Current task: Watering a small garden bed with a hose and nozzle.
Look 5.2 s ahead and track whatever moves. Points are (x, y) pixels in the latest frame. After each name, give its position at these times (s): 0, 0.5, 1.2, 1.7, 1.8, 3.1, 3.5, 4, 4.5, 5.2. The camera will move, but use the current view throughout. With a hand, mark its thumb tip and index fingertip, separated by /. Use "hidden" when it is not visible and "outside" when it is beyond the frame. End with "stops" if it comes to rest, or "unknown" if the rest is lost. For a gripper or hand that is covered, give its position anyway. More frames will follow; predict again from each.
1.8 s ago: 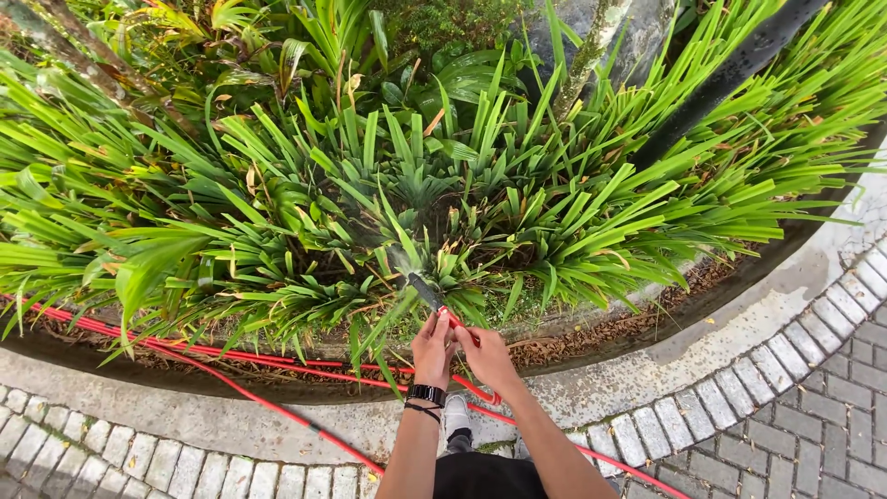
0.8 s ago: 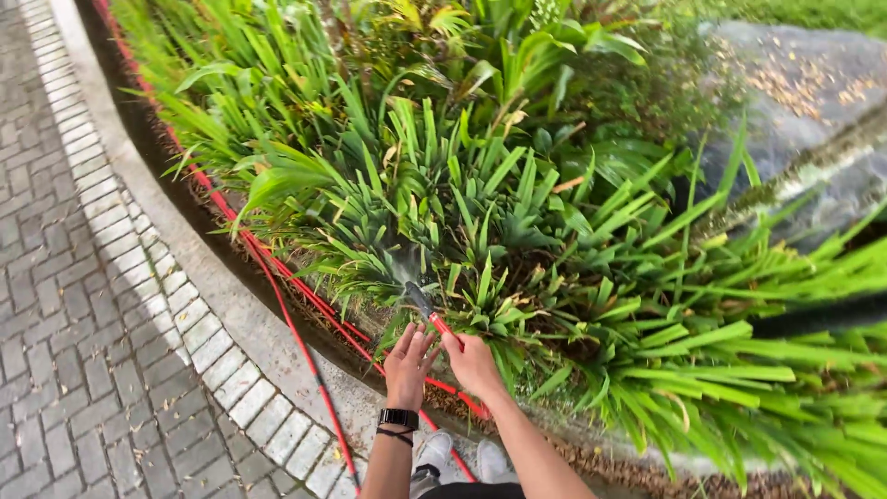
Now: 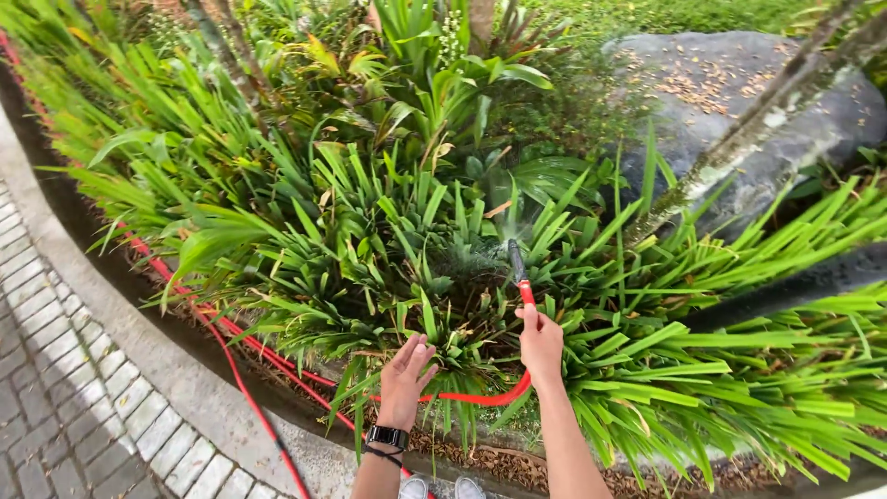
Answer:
red garden hose with black spray nozzle: (525, 288) (408, 352) (364, 343) (360, 342) (366, 337) (467, 425) (470, 436) (481, 462) (499, 447) (537, 464)
left hand: (419, 348)/(415, 335) (382, 368)/(379, 356) (336, 366)/(334, 353) (352, 355)/(358, 337) (355, 354)/(362, 336) (450, 431)/(461, 417) (446, 430)/(461, 428) (464, 449)/(464, 433) (446, 431)/(454, 424) (511, 441)/(512, 430)
right hand: (530, 306)/(516, 313) (418, 369)/(419, 377) (372, 363)/(369, 379) (363, 355)/(366, 359) (370, 350)/(376, 354) (467, 440)/(473, 444) (471, 452)/(478, 457) (479, 474)/(486, 484) (497, 459)/(503, 468) (539, 477)/(540, 484)

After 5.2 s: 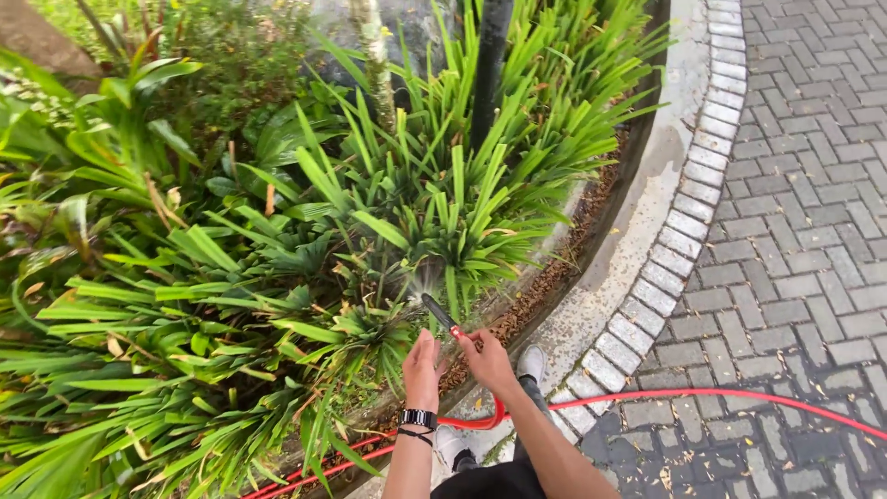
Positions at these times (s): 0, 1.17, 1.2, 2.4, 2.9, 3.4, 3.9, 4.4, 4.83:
red garden hose with black spray nozzle: (456, 331) (576, 214) (580, 213) (752, 40) outside outside outside outside outside
left hand: (426, 339)/(426, 331) (565, 209)/(555, 206) (569, 207)/(558, 204) (686, 80)/(675, 87) (728, 13)/(705, 24) outside outside outside outside
right hand: (463, 337)/(471, 340) (589, 216)/(589, 227) (593, 215)/(591, 226) (767, 39)/(759, 57) outside/(770, 11) outside outside outside outside

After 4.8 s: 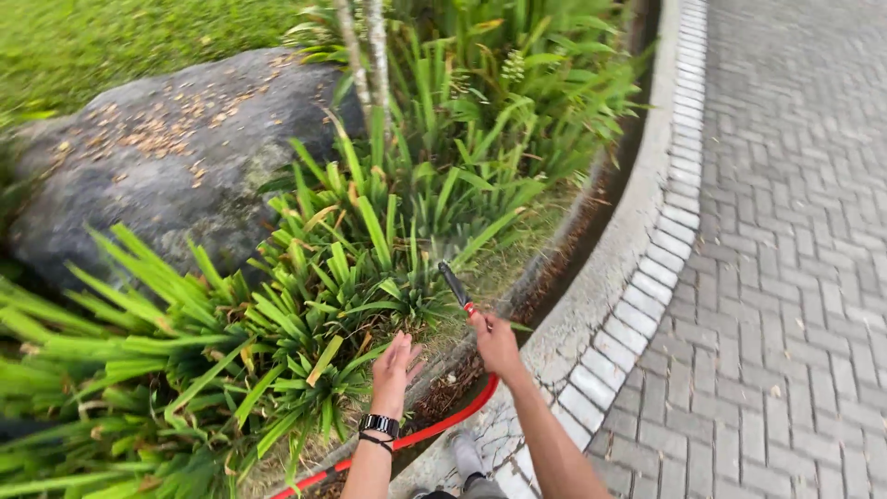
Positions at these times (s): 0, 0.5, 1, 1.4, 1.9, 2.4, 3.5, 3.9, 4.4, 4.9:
red garden hose with black spray nozzle: (468, 308) (365, 380) (261, 445) (169, 485) (166, 488) (193, 457) outside outside outside (137, 486)
left hand: (403, 344)/(401, 334) (361, 392)/(358, 386) (263, 448)/(252, 443) (169, 496)/(169, 485) outside/(160, 492) (186, 469)/(186, 459) outside outside outside outside/(138, 489)
right hand: (475, 316)/(474, 322) (370, 387)/(371, 395) (268, 449)/(276, 450) (171, 493)/(186, 487) (174, 495)/(202, 473) (197, 465)/(217, 452) outside outside outside outside/(154, 482)

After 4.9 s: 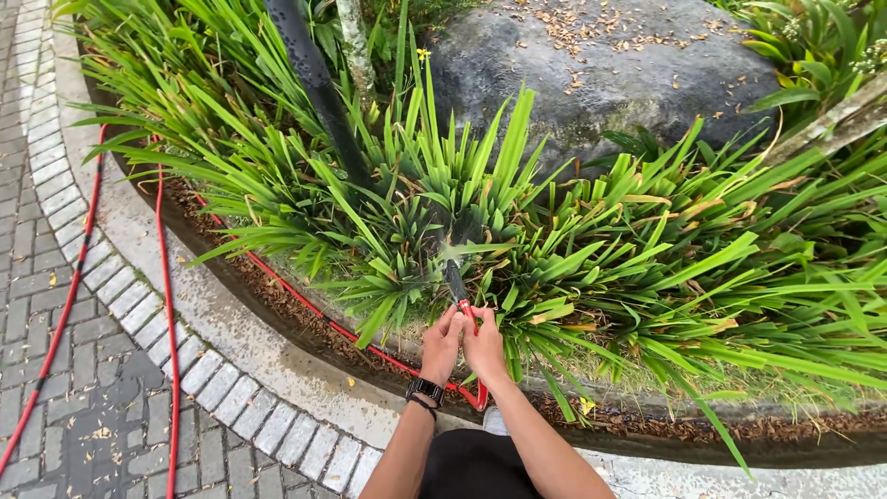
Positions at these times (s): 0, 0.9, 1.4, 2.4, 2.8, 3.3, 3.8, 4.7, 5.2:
red garden hose with black spray nozzle: (464, 305) (488, 316) (507, 312) (475, 314) (485, 312) (496, 313) (497, 313) (467, 346) (464, 379)
left hand: (459, 316)/(455, 303) (465, 322)/(461, 312) (461, 324)/(456, 316) (457, 322)/(452, 312) (452, 324)/(447, 314) (458, 322)/(452, 312) (459, 324)/(451, 314) (469, 349)/(459, 340) (466, 386)/(454, 369)
right hand: (464, 316)/(473, 312) (488, 326)/(493, 324) (506, 322)/(514, 322) (477, 326)/(482, 320) (484, 324)/(489, 318) (496, 325)/(503, 322) (496, 324)/(503, 321) (476, 363)/(479, 355) (473, 396)/(473, 393)

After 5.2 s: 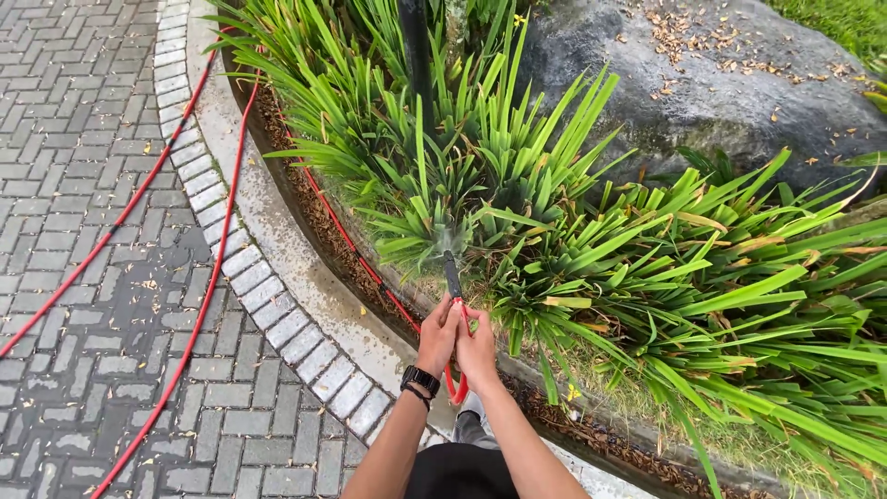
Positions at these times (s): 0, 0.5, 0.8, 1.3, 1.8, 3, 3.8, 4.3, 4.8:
red garden hose with black spray nozzle: (457, 301) (397, 352) (398, 373) (576, 392) (727, 380) (779, 320) (793, 211) (752, 133) outside
left hand: (457, 306)/(452, 293) (371, 377)/(372, 356) (377, 406)/(381, 381) (525, 478)/(519, 476) (603, 436)/(601, 426) (701, 403)/(682, 390) (750, 269)/(748, 264) (729, 176)/(727, 189) (624, 178)/(612, 177)
right hand: (460, 314)/(461, 315) (394, 366)/(400, 359) (396, 390)/(404, 382) (572, 409)/(573, 405) (745, 398)/(735, 391) (792, 331)/(783, 330) (793, 214)/(787, 217) (756, 135)/(751, 138) outside

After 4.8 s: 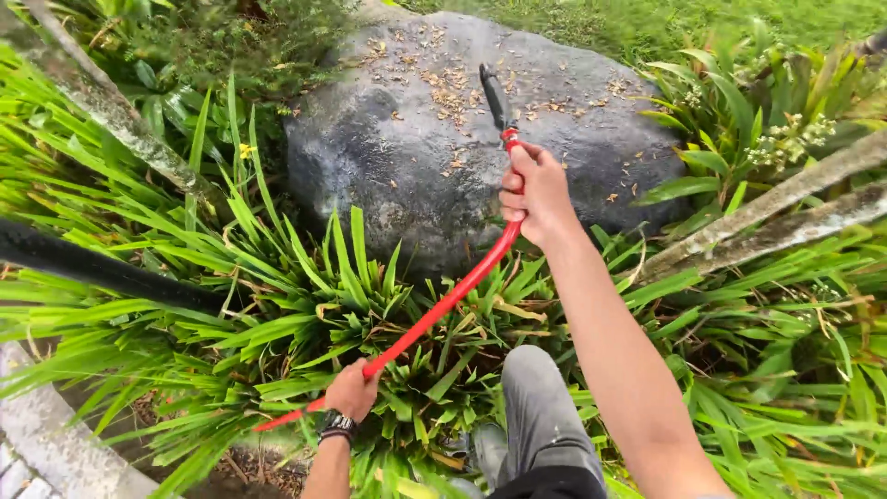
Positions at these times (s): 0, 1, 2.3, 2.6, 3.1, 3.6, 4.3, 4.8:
red garden hose with black spray nozzle: (510, 137) (583, 234) outside outside outside outside outside outside
left hand: (379, 369)/(369, 368) (440, 465)/(445, 462) outside outside outside outside outside outside
right hand: (515, 148)/(512, 146) (599, 242)/(590, 247) outside outside outside outside outside outside

